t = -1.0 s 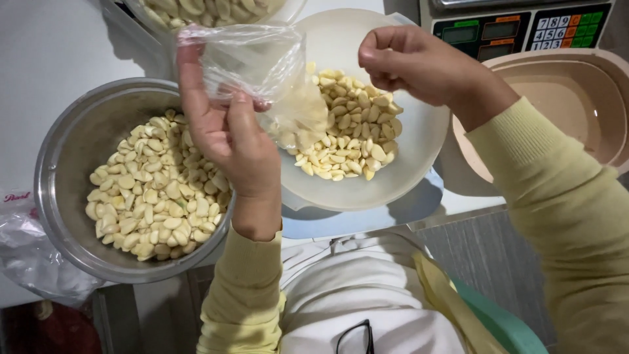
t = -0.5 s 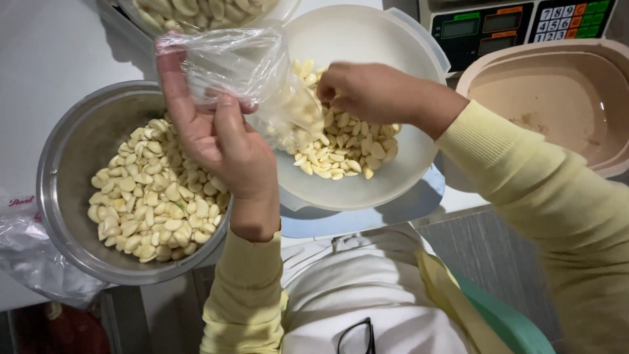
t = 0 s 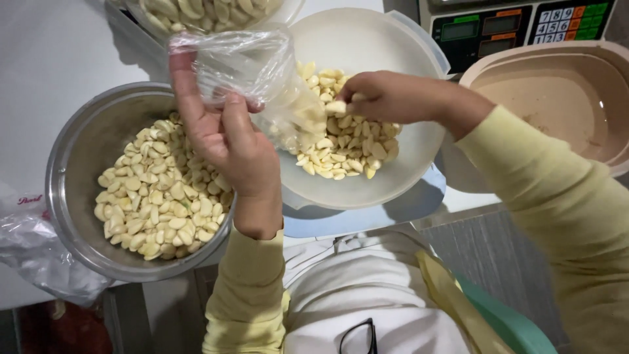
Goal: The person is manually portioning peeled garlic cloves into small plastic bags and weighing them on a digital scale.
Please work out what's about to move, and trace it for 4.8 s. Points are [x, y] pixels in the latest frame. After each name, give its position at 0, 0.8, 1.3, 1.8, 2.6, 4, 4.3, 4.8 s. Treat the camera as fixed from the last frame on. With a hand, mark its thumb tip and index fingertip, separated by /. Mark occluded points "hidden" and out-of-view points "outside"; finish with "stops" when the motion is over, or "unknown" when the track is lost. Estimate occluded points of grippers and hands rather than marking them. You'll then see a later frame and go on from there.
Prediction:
small clear plastic bag of garlic: [263, 87] [309, 87] [278, 90] [273, 88] [269, 88] [316, 101] [320, 101] [321, 102]
few peeled garlic cloves: [336, 107] [322, 77] hidden hidden hidden hidden hidden hidden
few peeled garlic cloves: hidden hidden hidden [356, 113] hidden [354, 94] stops
left hand: [235, 97]/[179, 61] [304, 102]/[294, 36] [255, 92]/[199, 46] [243, 90]/[189, 52] [240, 88]/[189, 51] [330, 99]/[331, 104] [340, 98]/[344, 97] [335, 101]/[335, 102]
right hand: [348, 107]/[340, 109] [338, 82]/[312, 61] [375, 93]/[355, 90] [361, 115]/[368, 122] [344, 109]/[343, 106] [359, 96]/[350, 79] [363, 93]/[352, 76] [359, 98]/[355, 84]

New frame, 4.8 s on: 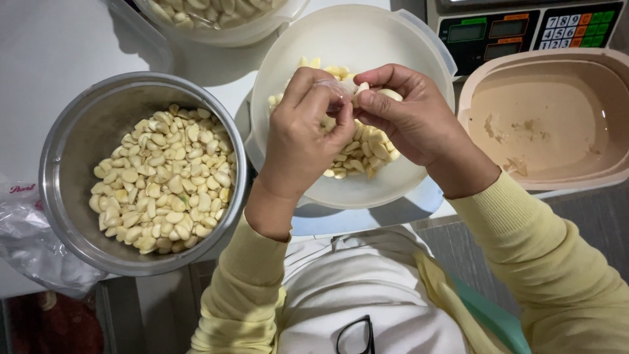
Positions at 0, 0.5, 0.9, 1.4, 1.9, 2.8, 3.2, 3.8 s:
small clear plastic bag of garlic: [326, 100] [322, 99] [342, 104] [343, 108] [326, 92] [335, 81] [332, 78] [307, 76]
few peeled garlic cloves: [363, 92] [352, 95] [375, 75] hidden hidden hidden hidden hidden
left hand: [340, 100]/[341, 101] [328, 101]/[331, 102] [349, 119]/[355, 120] [374, 133]/[374, 131] [302, 77]/[309, 61] [321, 104]/[342, 47] [321, 105]/[325, 32] [269, 43]/outside
right hand: [363, 98]/[360, 84] [361, 102]/[346, 81] [384, 75]/[370, 55] [414, 65]/[404, 58] [370, 160]/[387, 151] [381, 65]/[353, 68] [342, 78]/[327, 57] [372, 157]/[371, 145]

